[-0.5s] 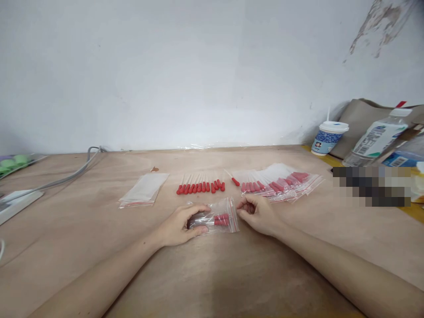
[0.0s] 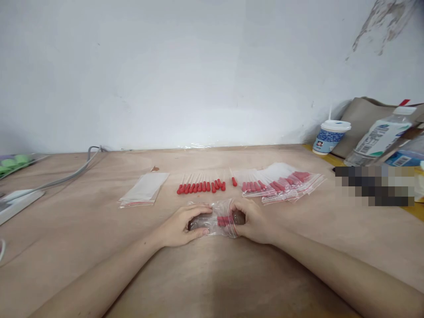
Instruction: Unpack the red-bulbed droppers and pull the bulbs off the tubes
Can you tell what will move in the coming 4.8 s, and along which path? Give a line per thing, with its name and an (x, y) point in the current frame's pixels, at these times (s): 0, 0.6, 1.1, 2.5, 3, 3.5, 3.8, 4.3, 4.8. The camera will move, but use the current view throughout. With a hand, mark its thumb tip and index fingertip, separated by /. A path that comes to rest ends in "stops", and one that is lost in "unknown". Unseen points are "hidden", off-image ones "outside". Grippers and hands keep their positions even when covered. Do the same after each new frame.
clear zip bag: (215, 220) (218, 219) hidden (218, 221) (216, 221) (214, 222) (213, 224) (168, 172) (146, 185)
clear zip bag: hidden hidden hidden hidden hidden (253, 183) (253, 183) (253, 184) (266, 179)
bunch of red-bulbed droppers: (219, 221) (259, 182) (228, 176) (229, 183) stops
right hand: (229, 228)/(231, 220) (268, 176)/(263, 173) (234, 183)/(224, 180) (229, 185)/(233, 189) (230, 187)/(235, 189) (237, 232)/(229, 223) (254, 195)/(250, 188) (261, 191)/(252, 188) (281, 180)/(273, 174)

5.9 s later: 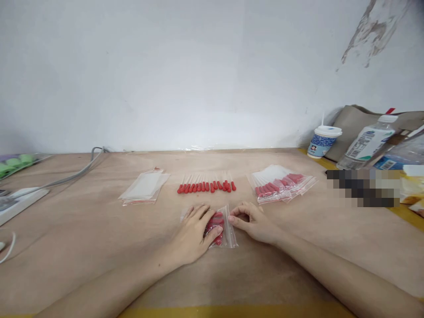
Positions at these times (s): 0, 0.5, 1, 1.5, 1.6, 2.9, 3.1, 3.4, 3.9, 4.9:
left hand: (220, 229)/(218, 211) (222, 221)/(233, 218) (222, 222)/(231, 223) (224, 219)/(223, 222) (224, 220)/(223, 223) (204, 234)/(209, 208) (203, 229)/(208, 209) (203, 226)/(208, 211) stops
right hand: (229, 217)/(231, 220) (229, 221)/(230, 226) (227, 224)/(230, 227) (235, 225)/(230, 223) (234, 223)/(231, 228) unknown

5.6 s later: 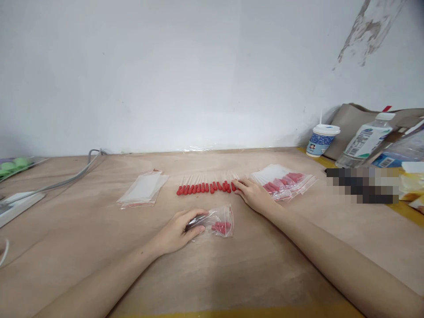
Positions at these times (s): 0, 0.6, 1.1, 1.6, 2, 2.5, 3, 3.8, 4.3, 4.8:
clear zip bag: (212, 223) (212, 223) (213, 224) (215, 228) (216, 229) (213, 230) (212, 228) (207, 231) (203, 220) (146, 188)
bunch of red-bulbed droppers: (216, 227) (216, 228) (217, 226) (229, 219) (247, 206) (232, 170) (219, 183) stops
left hand: (203, 226)/(208, 214) (203, 227)/(207, 215) (206, 225)/(210, 212) (207, 238)/(216, 213) (204, 239)/(216, 221) (215, 256)/(230, 234) (213, 252)/(228, 231) (200, 214)/(199, 212) (190, 208)/(190, 207) (131, 189)/(134, 188)
right hand: (236, 190)/(232, 182) (237, 193)/(238, 184) (226, 231)/(224, 227) (231, 225)/(232, 219) (254, 197)/(249, 194) (236, 173)/(232, 170) (218, 189)/(215, 186) (236, 234)/(229, 227) (264, 199)/(261, 189) (268, 193)/(260, 188)

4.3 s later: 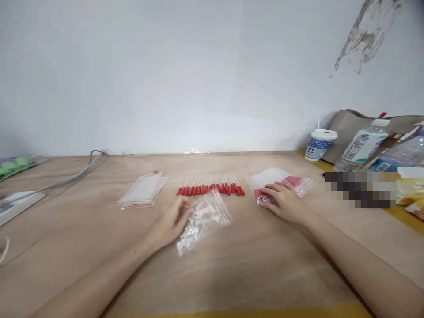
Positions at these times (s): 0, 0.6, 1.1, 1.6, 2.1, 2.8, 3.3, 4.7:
clear zip bag: (203, 221) (146, 189) (141, 190) stops
clear zip bag: (267, 187) (265, 186) (267, 182) (281, 178) (250, 211) (233, 221) (235, 226) (234, 230)
left hand: (190, 209)/(190, 208) (132, 190)/(135, 189) (185, 199)/(186, 193) (212, 193)/(215, 186) (213, 206)/(216, 203) (216, 218)/(211, 201) (218, 221)/(210, 201) (215, 218)/(210, 206)
right hand: (263, 202)/(260, 192) (267, 195)/(260, 190) (270, 190)/(263, 189) (302, 170)/(293, 170) (243, 226)/(232, 222) (247, 256)/(231, 213) (223, 214)/(214, 218) (217, 217)/(215, 222)

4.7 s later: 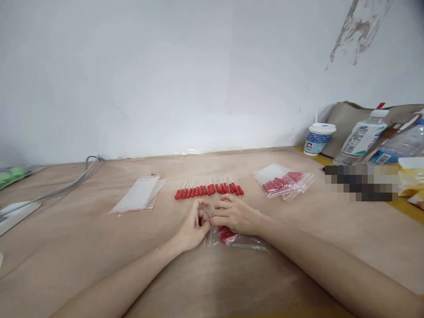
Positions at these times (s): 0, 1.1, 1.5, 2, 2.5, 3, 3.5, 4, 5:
clear zip bag: (233, 231) (230, 232) (228, 223) (228, 221) (228, 221) (229, 222) (230, 223) (229, 222) (228, 220)
left hand: (214, 220)/(208, 207) (208, 212)/(214, 213) (212, 217)/(217, 213) (211, 220)/(218, 216) (218, 222)/(222, 214) (220, 223)/(216, 223) (220, 227)/(226, 226) (220, 225)/(229, 217) (216, 218)/(223, 210)
right hand: (216, 219)/(214, 224) (223, 207)/(216, 206) (240, 230)/(239, 216) (240, 230)/(235, 211) (242, 226)/(237, 210) (241, 225)/(237, 211) stops

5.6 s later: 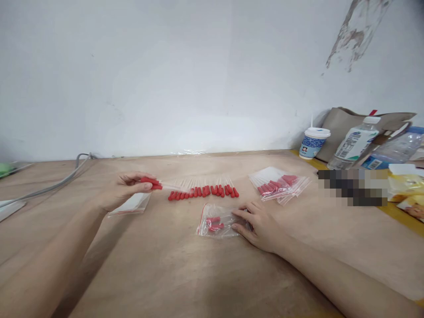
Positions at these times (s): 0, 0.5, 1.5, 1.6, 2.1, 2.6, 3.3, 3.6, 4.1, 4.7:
bunch of red-bulbed droppers: (159, 185) (195, 180) (195, 186) stops
bunch of red-bulbed droppers: (220, 224) (220, 224) (220, 224) (220, 224) (220, 224) (220, 225) (219, 221) (216, 222) (201, 212) (177, 179)
left hand: (154, 183)/(156, 179) (193, 187)/(199, 185) (197, 191)/(198, 186) (198, 194)/(199, 182) (198, 195)/(201, 189) (192, 199)/(194, 200) (211, 227)/(210, 225) (208, 227)/(215, 221) (196, 212)/(202, 206) (174, 186)/(179, 182)

